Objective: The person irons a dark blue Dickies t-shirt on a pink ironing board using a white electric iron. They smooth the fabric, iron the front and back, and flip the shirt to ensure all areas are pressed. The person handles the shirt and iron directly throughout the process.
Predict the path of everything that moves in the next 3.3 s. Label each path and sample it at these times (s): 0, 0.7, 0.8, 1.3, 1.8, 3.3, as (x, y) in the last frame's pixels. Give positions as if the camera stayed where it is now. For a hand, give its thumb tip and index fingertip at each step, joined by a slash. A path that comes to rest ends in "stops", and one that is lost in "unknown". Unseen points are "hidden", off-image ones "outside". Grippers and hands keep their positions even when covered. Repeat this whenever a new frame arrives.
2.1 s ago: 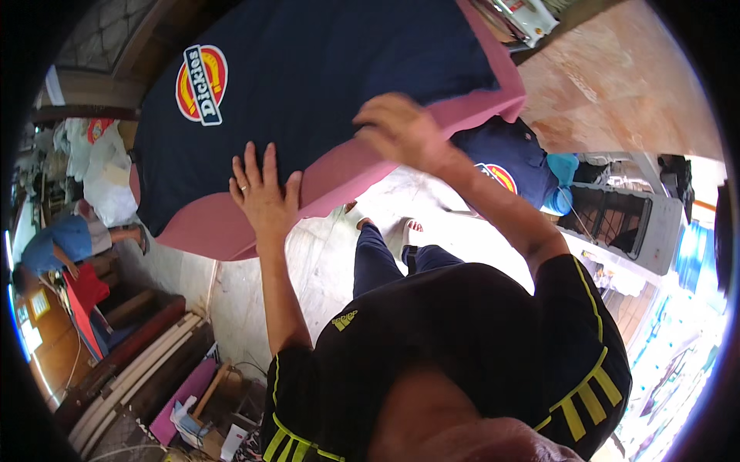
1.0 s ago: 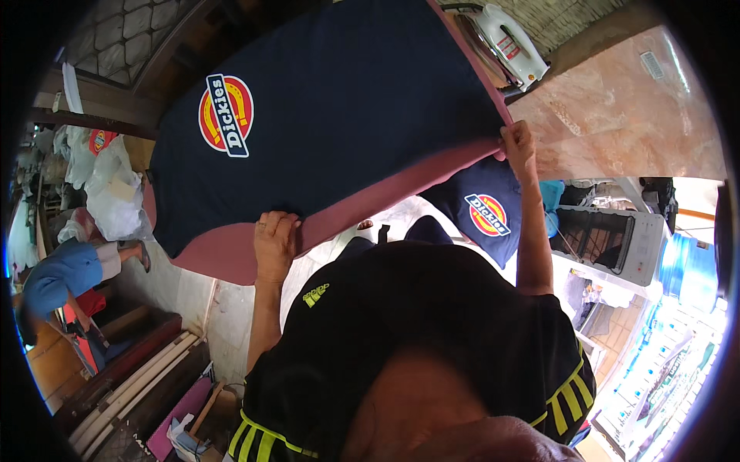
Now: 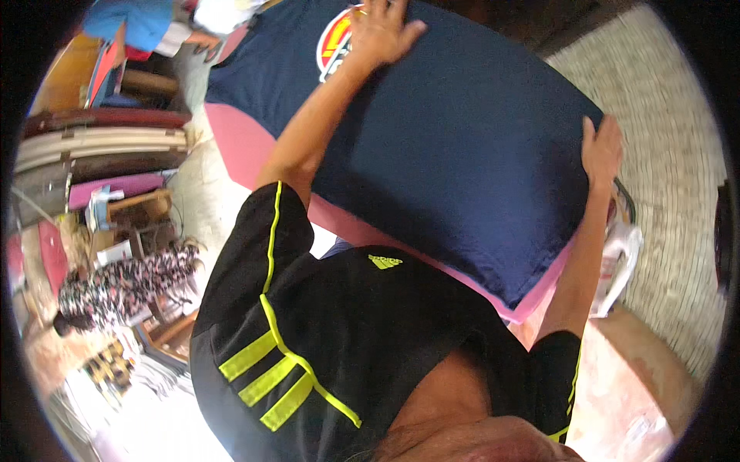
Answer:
dark blue Dickies t-shirt: (428, 139) (407, 127) stops
white electric iron: (616, 266) (616, 266) (616, 266) (616, 266) (616, 266) (426, 94)
left hand: (417, 22)/outside (246, 87)/(226, 72) (245, 96)/(227, 77) (387, 210)/(402, 161) (447, 285)/(478, 266) (369, 149)/(355, 104)
right hand: (585, 120)/(606, 113) (314, 136)/(308, 107) (291, 149)/(284, 119) (518, 139)/(549, 126) (578, 281)/(603, 279) (423, 54)/(450, 68)

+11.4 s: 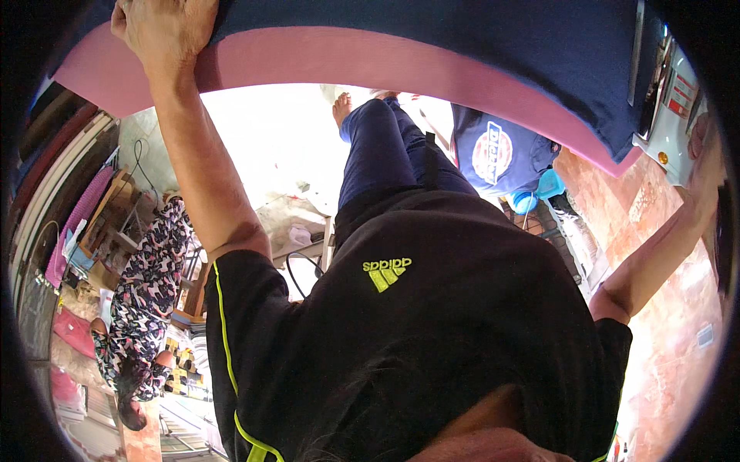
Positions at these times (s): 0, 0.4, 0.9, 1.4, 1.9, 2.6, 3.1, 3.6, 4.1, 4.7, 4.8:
white electric iron: hidden hidden hidden (684, 103) (635, 12) (587, 23) hidden hidden hidden (664, 60) (647, 51)

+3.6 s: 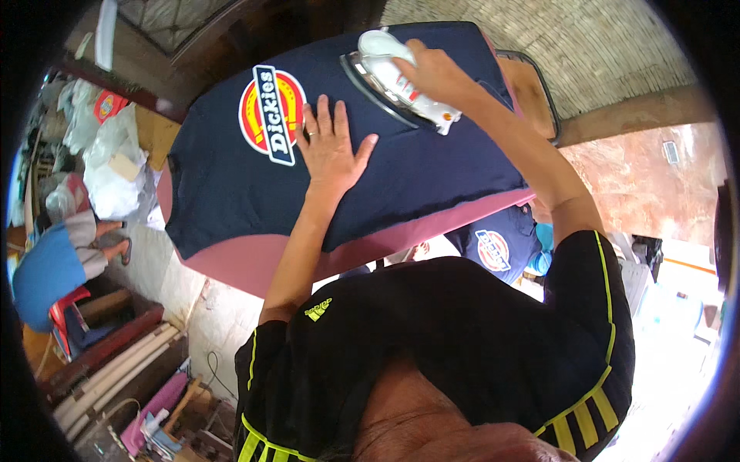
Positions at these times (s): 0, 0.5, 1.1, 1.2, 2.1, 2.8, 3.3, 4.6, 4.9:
dark blue Dickies t-shirt: (353, 133) (353, 133) (353, 133) (353, 133) (353, 133) (361, 117) (335, 141) (339, 144) (339, 144)
white electric iron: (399, 83) (491, 86) (508, 92) (497, 105) (440, 188) (339, 199) (309, 231) (298, 231) (345, 249)
left hand: (371, 138)/(338, 104) (390, 150)/(363, 108) (389, 146)/(365, 106) (407, 156)/(384, 115) (400, 221)/(370, 198) (182, 216)/(170, 229) (174, 219)/(178, 225) (202, 220)/(181, 225) (210, 217)/(180, 223)
right hand: (392, 60)/(407, 53) (488, 57)/(500, 56) (510, 63)/(519, 60) (507, 75)/(514, 72) (434, 178)/(444, 165) (334, 191)/(351, 175) (311, 228)/(320, 206) (283, 224)/(296, 205) (343, 242)/(351, 221)

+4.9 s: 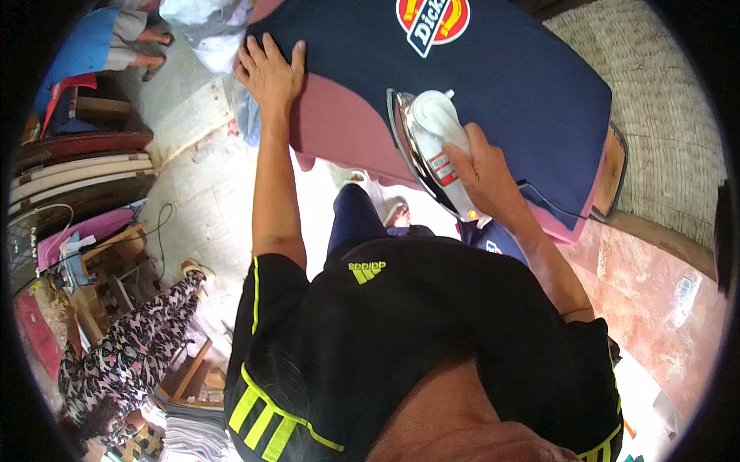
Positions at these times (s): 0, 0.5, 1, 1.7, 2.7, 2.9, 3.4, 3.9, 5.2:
white electric iron: (434, 152) (354, 59) (315, 39) (413, 93) (562, 102) (563, 100) (517, 180) (496, 155) (586, 162)
left hand: (301, 45)/(263, 33) (278, 47)/(274, 32) (273, 49)/(271, 34) (334, 41)/(320, 15) (425, 102)/(423, 56) (420, 100)/(420, 54) (429, 126)/(411, 92) (395, 123)/(377, 96) (502, 180)/(507, 141)
right hand: (444, 142)/(454, 134) (347, 42)/(370, 44) (315, 29)/(337, 24) (421, 90)/(440, 86) (579, 82)/(581, 91) (583, 78)/(580, 87) (527, 193)/(523, 171) (502, 162)/(507, 148) (594, 161)/(601, 157)

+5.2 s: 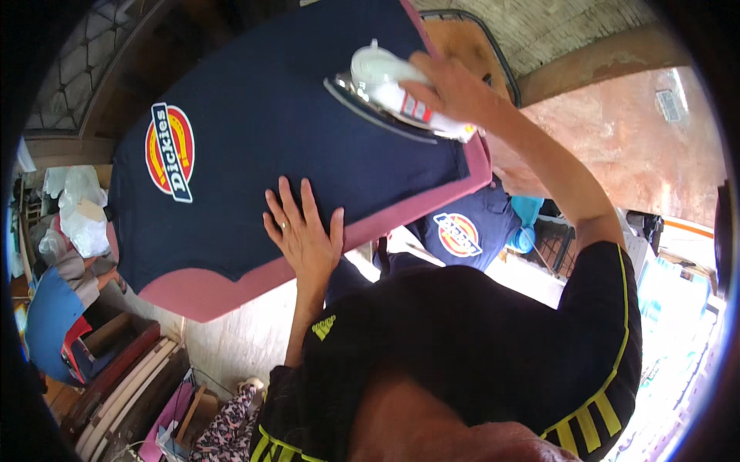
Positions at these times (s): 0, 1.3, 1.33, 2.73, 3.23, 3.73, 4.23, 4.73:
dark blue Dickies t-shirt: (283, 133) (283, 133) (283, 133) (283, 133) (283, 133) (269, 145) (256, 152) (289, 165)
white electric iron: (399, 98) (430, 97) (417, 96) (339, 199) (496, 75) (486, 80) (495, 88) (495, 88)
left hand: (337, 209)/(303, 179) (335, 207)/(301, 178) (337, 205)/(301, 177) (237, 241)/(214, 231) (419, 143)/(429, 126) (434, 108)/(445, 101) (438, 87)/(443, 83) (327, 158)/(313, 129)
right hand: (405, 87)/(413, 69) (430, 89)/(421, 75) (421, 86)/(408, 70) (343, 186)/(348, 172) (491, 40)/(494, 48) (492, 32)/(502, 25) (402, 109)/(393, 100) (434, 132)/(423, 115)

